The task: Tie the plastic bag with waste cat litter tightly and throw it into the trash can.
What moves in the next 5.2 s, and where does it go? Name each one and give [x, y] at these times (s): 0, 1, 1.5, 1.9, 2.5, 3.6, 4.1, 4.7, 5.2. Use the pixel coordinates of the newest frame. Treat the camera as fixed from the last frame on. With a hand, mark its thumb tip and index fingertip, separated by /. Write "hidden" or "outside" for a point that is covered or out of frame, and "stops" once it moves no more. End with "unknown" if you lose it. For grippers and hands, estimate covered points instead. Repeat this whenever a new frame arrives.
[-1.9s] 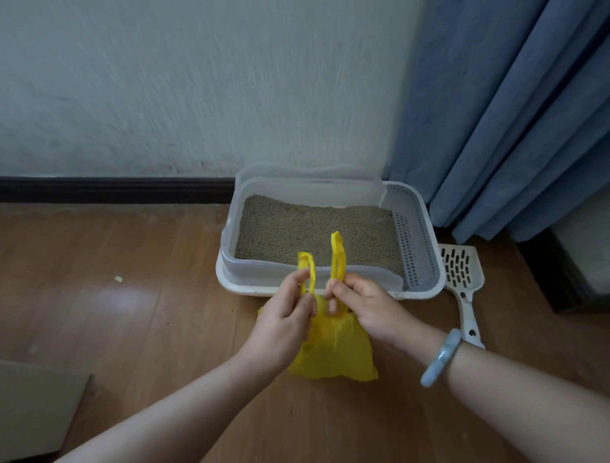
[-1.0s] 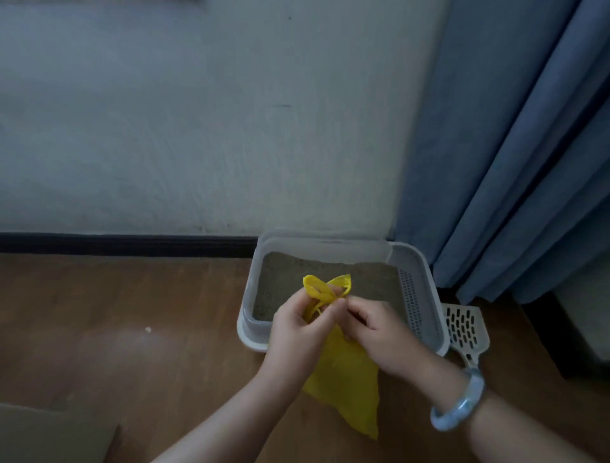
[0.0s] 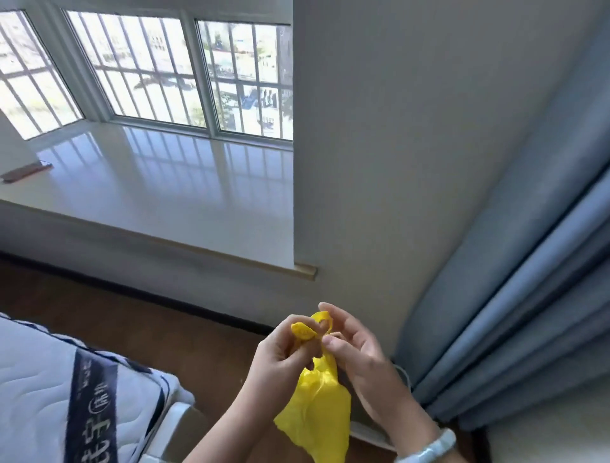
yellow plastic bag: [316, 406] [240, 431] outside hidden hidden hidden hidden hidden hidden
left hand: [325, 340]/[325, 335] [124, 376]/[139, 406] unknown
right hand: [322, 346]/[316, 311] [99, 445]/[131, 365] unknown

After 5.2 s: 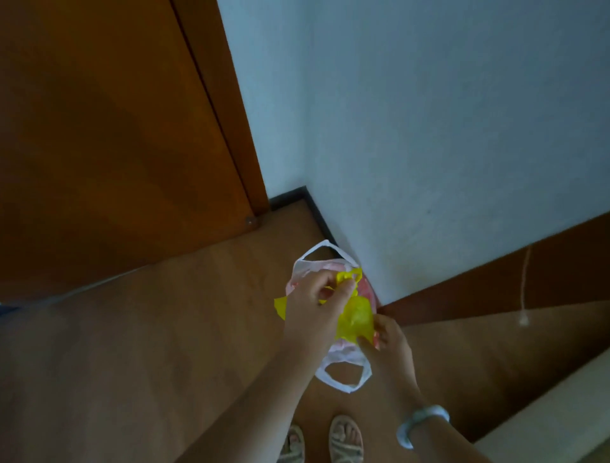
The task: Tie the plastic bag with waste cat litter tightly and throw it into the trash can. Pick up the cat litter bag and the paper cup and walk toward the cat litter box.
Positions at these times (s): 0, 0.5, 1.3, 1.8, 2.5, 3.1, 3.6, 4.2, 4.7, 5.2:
yellow plastic bag: [351, 314] [352, 307] [337, 301] [331, 306] [331, 306] hidden hidden hidden hidden hidden
left hand: [353, 279]/[350, 286] [352, 275]/[354, 278] [333, 286]/[333, 273] [324, 250]/[320, 224] unknown
right hand: [359, 342]/[365, 322] [351, 324]/[360, 309] [355, 307]/[356, 283] [383, 266]/[378, 227] unknown

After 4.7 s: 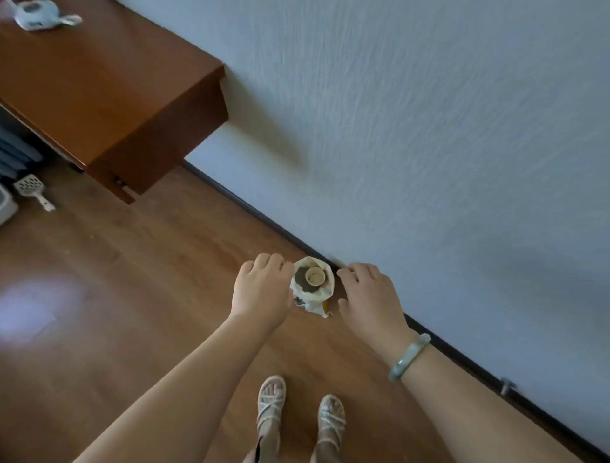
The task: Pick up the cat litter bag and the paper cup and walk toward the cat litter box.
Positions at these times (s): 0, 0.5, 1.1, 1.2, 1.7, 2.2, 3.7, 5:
white cat litter bag: [313, 287] [313, 287] [313, 287] [313, 287] [310, 285] [302, 291] outside outside
paper cup: [315, 276] [315, 276] [315, 276] [315, 276] [315, 276] [298, 288] outside outside
left hand: [284, 299]/[283, 281] [280, 293]/[283, 278] [305, 291]/[301, 282] [305, 285]/[303, 277] [295, 277]/[303, 265] [279, 286]/[290, 270] outside outside
right hand: [341, 303]/[339, 278] [318, 291]/[320, 273] [317, 291]/[320, 282] [319, 287]/[322, 279] [319, 285]/[321, 275] [314, 290]/[313, 274] outside outside

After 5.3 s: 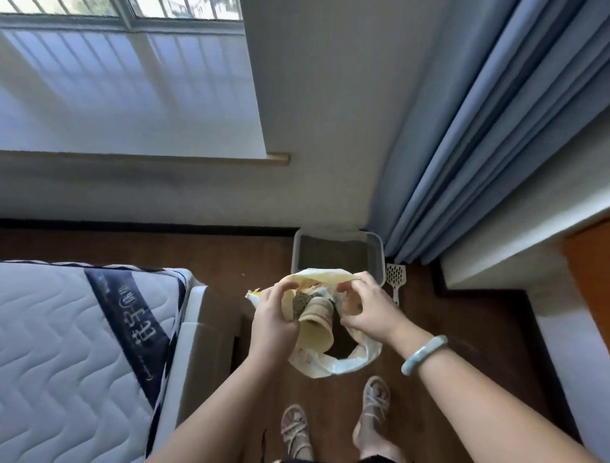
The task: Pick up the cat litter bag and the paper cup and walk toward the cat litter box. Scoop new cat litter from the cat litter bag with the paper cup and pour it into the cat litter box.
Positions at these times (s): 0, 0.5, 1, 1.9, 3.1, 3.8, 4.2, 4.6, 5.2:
white cat litter bag: [324, 323] [353, 298] [347, 308] [341, 303] stops
paper cup: [315, 325] [346, 294] [344, 305] [336, 303] [339, 297] [339, 297] [336, 301] stops
left hand: [293, 318]/[302, 286] [330, 297]/[331, 275] [335, 309]/[332, 292] [333, 300]/[336, 298] [337, 301]/[338, 298] [331, 303]/[337, 281] stops
right hand: [340, 318]/[339, 290] [359, 294]/[358, 277] [351, 304]/[353, 292] [343, 300]/[338, 295] [348, 302]/[342, 293] [348, 305]/[339, 285] [339, 303]/[329, 291] stops

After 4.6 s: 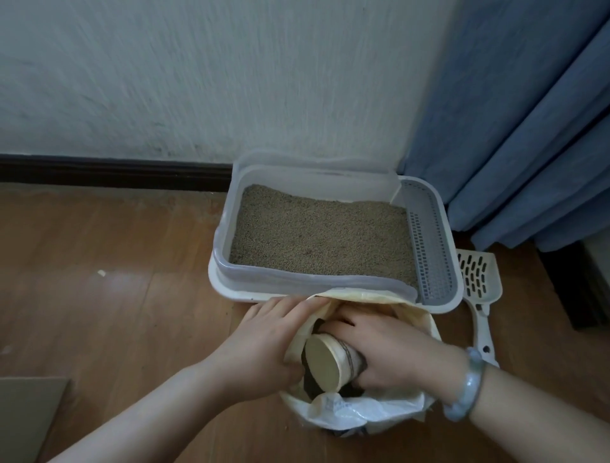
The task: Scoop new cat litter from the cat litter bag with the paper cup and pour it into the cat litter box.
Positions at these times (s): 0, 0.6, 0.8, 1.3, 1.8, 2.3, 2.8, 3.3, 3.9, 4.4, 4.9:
white cat litter bag: [355, 368] [357, 369] [356, 370] [358, 370] [345, 376] [350, 367] [361, 360] [364, 366] [363, 366] [358, 361] [352, 370]
paper cup: [333, 362] [334, 364] [331, 370] [346, 363] [363, 358] [397, 299] [363, 224] [353, 228] [367, 219] [376, 216] [381, 341]
left hand: [303, 364]/[332, 292] [308, 363]/[341, 294] [305, 369]/[344, 299] [323, 395]/[346, 306] [300, 346]/[338, 309] [315, 347]/[334, 304] [319, 343]/[332, 303] [321, 333]/[329, 306] [319, 333]/[328, 308] [321, 336]/[332, 303] [305, 355]/[334, 291]
right hand: [347, 376]/[313, 325] [339, 371]/[318, 333] [329, 389]/[311, 336] [355, 397]/[337, 329] [361, 397]/[356, 322] [392, 355]/[382, 263] [368, 248]/[359, 203] [376, 240]/[343, 203] [393, 235]/[358, 202] [372, 241]/[386, 186] [399, 381]/[353, 297]

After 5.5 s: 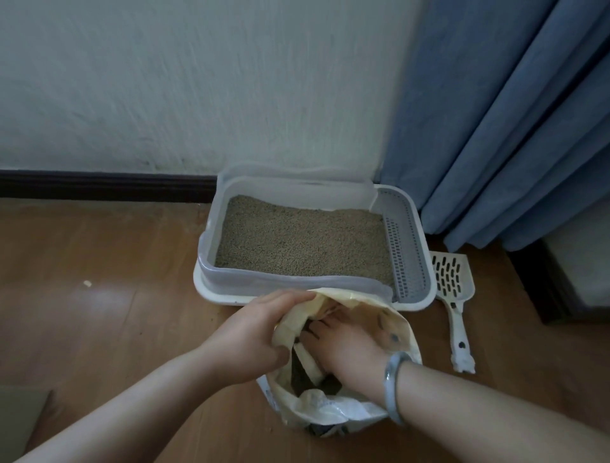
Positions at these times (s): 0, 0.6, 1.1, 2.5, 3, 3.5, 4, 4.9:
paper cup: [313, 358] [315, 361] [338, 339] [361, 224] [365, 215] [357, 214] [376, 224] [326, 356]
left hand: [282, 350]/[315, 290] [292, 335]/[322, 295] [291, 295]/[310, 291] [281, 291]/[282, 280] [284, 295]/[282, 280] [286, 295]/[284, 277] [287, 296]/[286, 275] [294, 326]/[285, 318]
right hand: [317, 353]/[311, 341] [319, 386]/[306, 329] [347, 382]/[336, 307] [382, 235]/[352, 201] [388, 222]/[354, 193] [384, 219]/[348, 198] [367, 250]/[383, 203] [356, 367]/[331, 313]

